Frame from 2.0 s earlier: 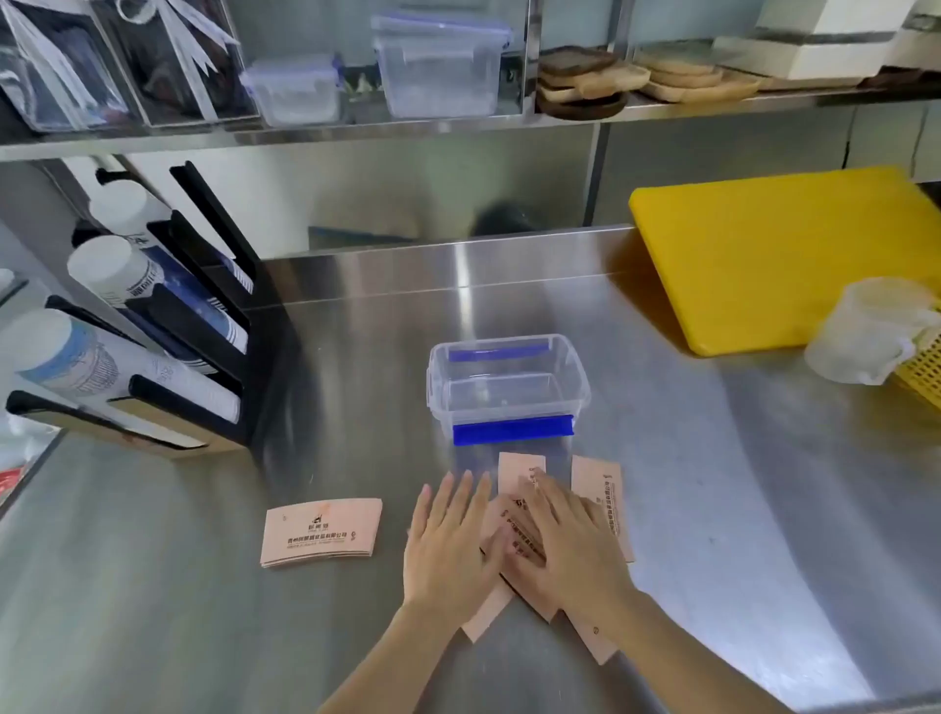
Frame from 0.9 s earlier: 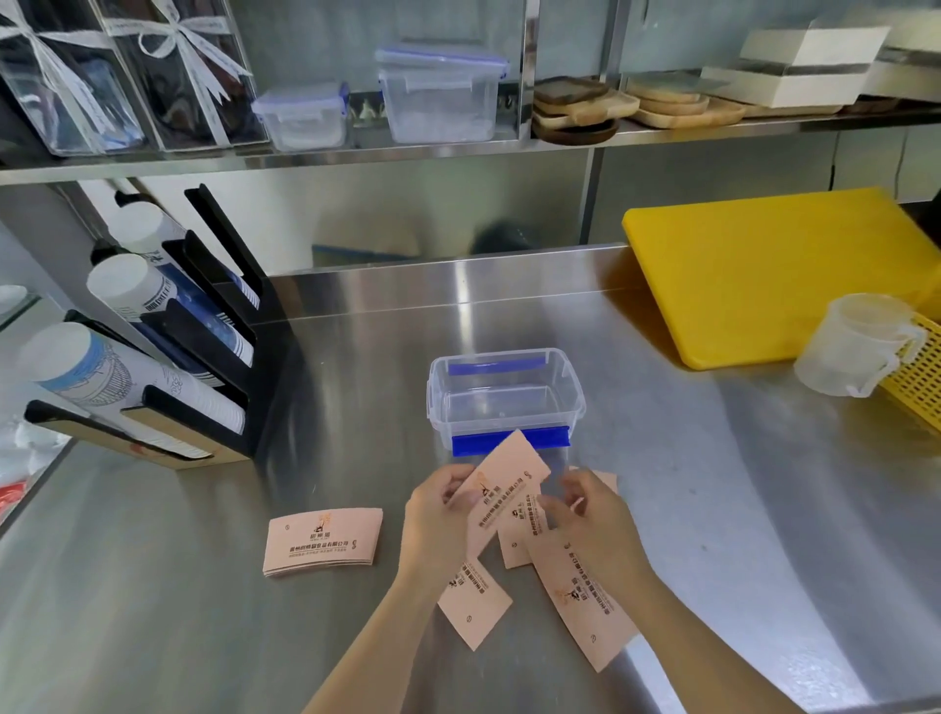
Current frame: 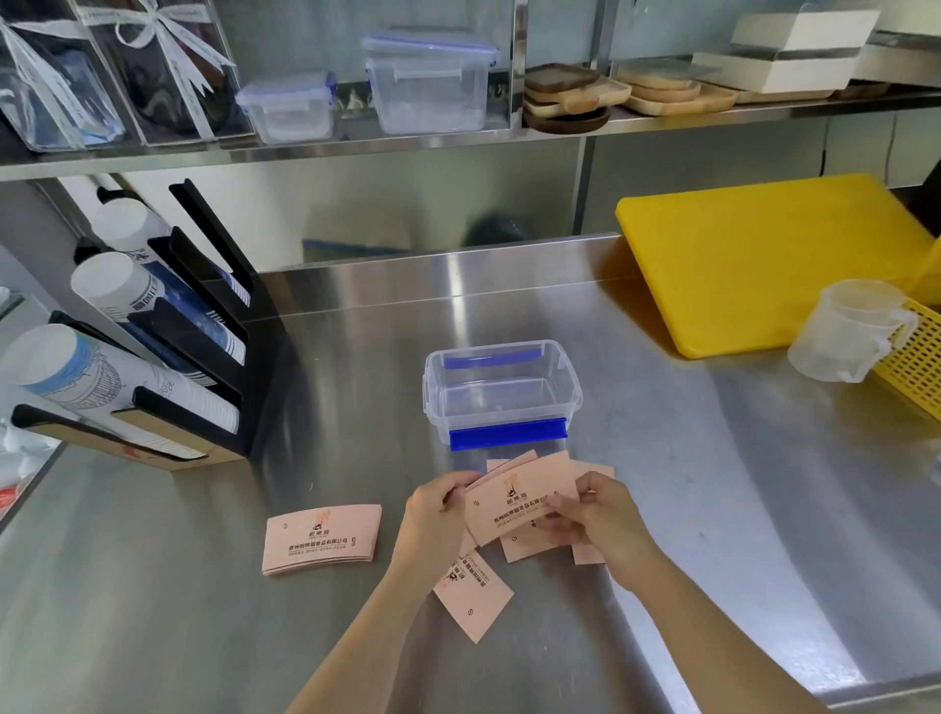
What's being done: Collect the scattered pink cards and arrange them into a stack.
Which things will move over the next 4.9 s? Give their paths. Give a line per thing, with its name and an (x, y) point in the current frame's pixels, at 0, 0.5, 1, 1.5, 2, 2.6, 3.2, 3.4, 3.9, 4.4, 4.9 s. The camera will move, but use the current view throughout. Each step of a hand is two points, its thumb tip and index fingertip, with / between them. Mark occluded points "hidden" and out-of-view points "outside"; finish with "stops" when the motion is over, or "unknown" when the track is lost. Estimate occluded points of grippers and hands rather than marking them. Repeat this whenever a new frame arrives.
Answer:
pink printed card: (520, 498) (503, 516) (467, 513) (420, 492) hidden hidden hidden hidden hidden hidden hidden
pink printed card: (526, 536) (526, 536) (526, 536) (509, 511) (469, 483) (484, 477) (477, 477) hidden hidden hidden hidden
pink printed card: (593, 515) (593, 515) (593, 515) (593, 515) (593, 515) (587, 497) (548, 462) (517, 479) (477, 464) (425, 448) (405, 437)
pink printed card: (469, 587) (469, 587) (469, 587) (469, 587) (469, 587) (469, 587) (469, 587) (469, 587) (469, 587) (426, 557) (412, 573)
left hand: (460, 487)/(491, 479) (467, 517)/(484, 495) (426, 521)/(433, 518) (389, 514)/(399, 506) (417, 516)/(435, 505) (441, 492)/(448, 489) (453, 488)/(461, 482) (457, 498)/(477, 488) (447, 481)/(454, 478) (400, 474)/(405, 463) (391, 461)/(392, 452)
right hand: (549, 499)/(565, 501) (532, 506)/(515, 493) (527, 482)/(510, 451) (518, 481)/(524, 472) (504, 481)/(507, 441) (576, 513)/(571, 458) (588, 479)/(600, 467) (562, 497)/(556, 453) (523, 483)/(550, 475) (416, 557)/(454, 529) (411, 589)/(410, 496)

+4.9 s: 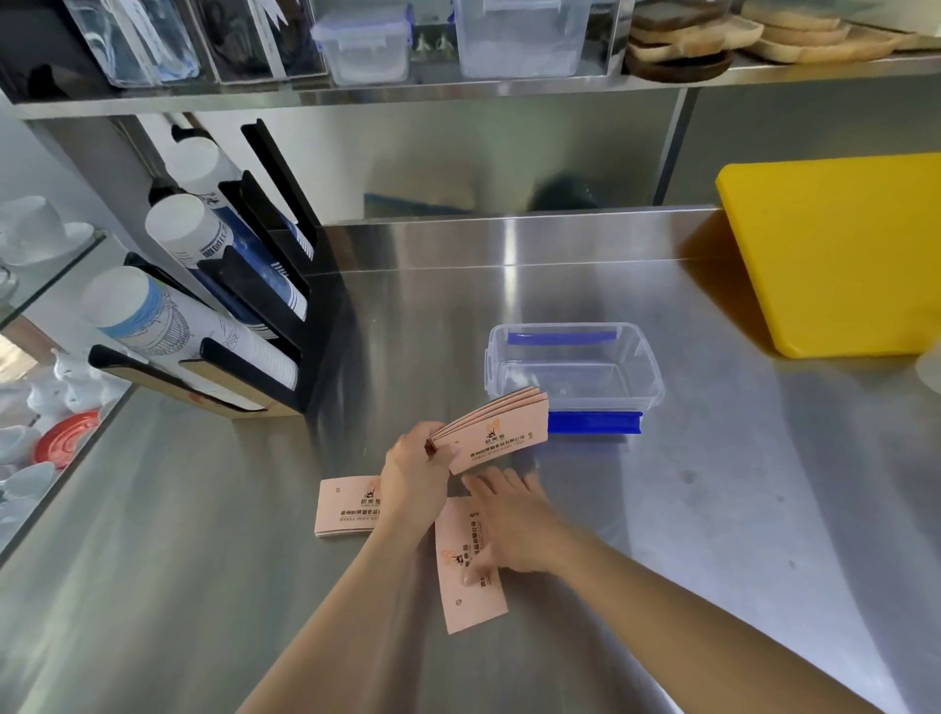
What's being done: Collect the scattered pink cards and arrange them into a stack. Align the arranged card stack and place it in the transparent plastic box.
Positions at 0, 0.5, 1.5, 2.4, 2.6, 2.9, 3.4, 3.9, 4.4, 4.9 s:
pink printed card: (494, 436) (512, 444) hidden hidden hidden hidden hidden hidden hidden hidden
pink printed card: (468, 562) (545, 478) (561, 503) (518, 481) (411, 475) (358, 489) (324, 502) (325, 500) hidden hidden
left hand: (449, 439)/(450, 429) (468, 456)/(471, 446) (506, 500)/(502, 484) (460, 479)/(476, 477) (382, 462)/(397, 460) (340, 472)/(355, 475) (320, 492)/(334, 495) (339, 483)/(329, 502) (364, 513)/(358, 504) (350, 508)/(341, 477)
right hand: (461, 573)/(465, 476) (580, 485)/(585, 477) (583, 493)/(587, 468) (568, 470)/(555, 468) (489, 458)/(480, 446) (444, 473)/(434, 479) (419, 488)/(418, 502) (419, 492)/(425, 516) (413, 502)/(431, 468) (403, 501)/(410, 475)

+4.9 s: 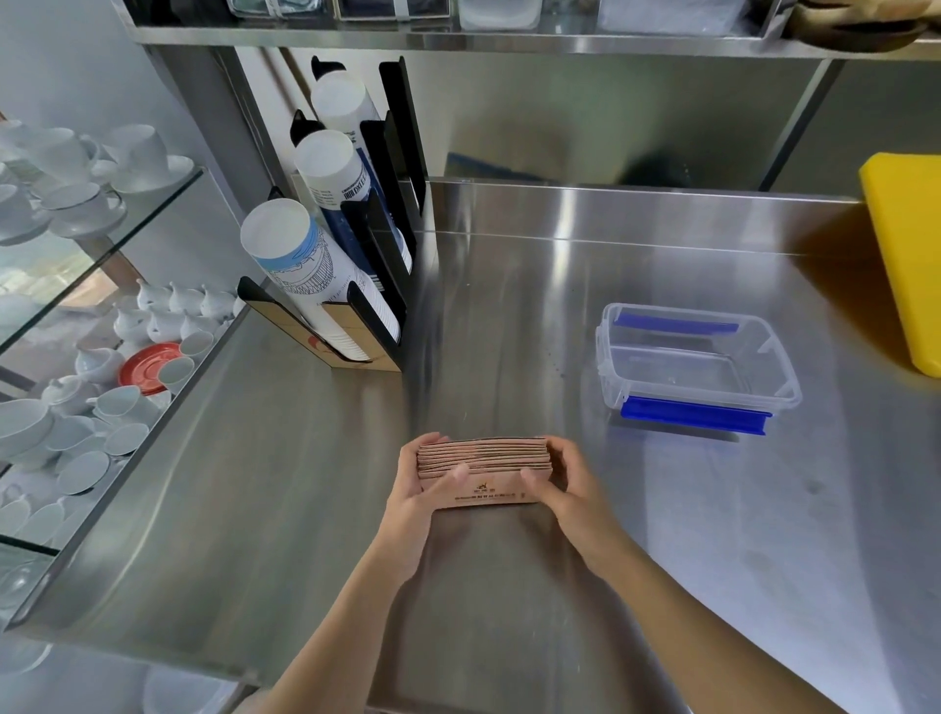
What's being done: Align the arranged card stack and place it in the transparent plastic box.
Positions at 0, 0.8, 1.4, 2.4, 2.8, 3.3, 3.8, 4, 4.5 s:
stack of pink cards: (484, 471) (483, 486) (475, 489) (486, 483) (508, 469) (663, 350) (703, 339) (700, 346) (698, 353)
left hand: (470, 470)/(455, 438) (438, 447)/(451, 467) (454, 516)/(442, 471) (444, 506)/(445, 464) (453, 482)/(417, 487) (596, 347)/(566, 367) (640, 336)/(640, 328) (639, 343)/(646, 339) (644, 375)/(633, 354)
right hand: (517, 470)/(523, 446) (535, 449)/(518, 470) (535, 445)/(522, 469) (532, 501)/(539, 458) (555, 474)/(577, 457) (707, 362)/(732, 353) (741, 362)/(741, 348) (744, 369)/(732, 352) (734, 369)/(735, 354)

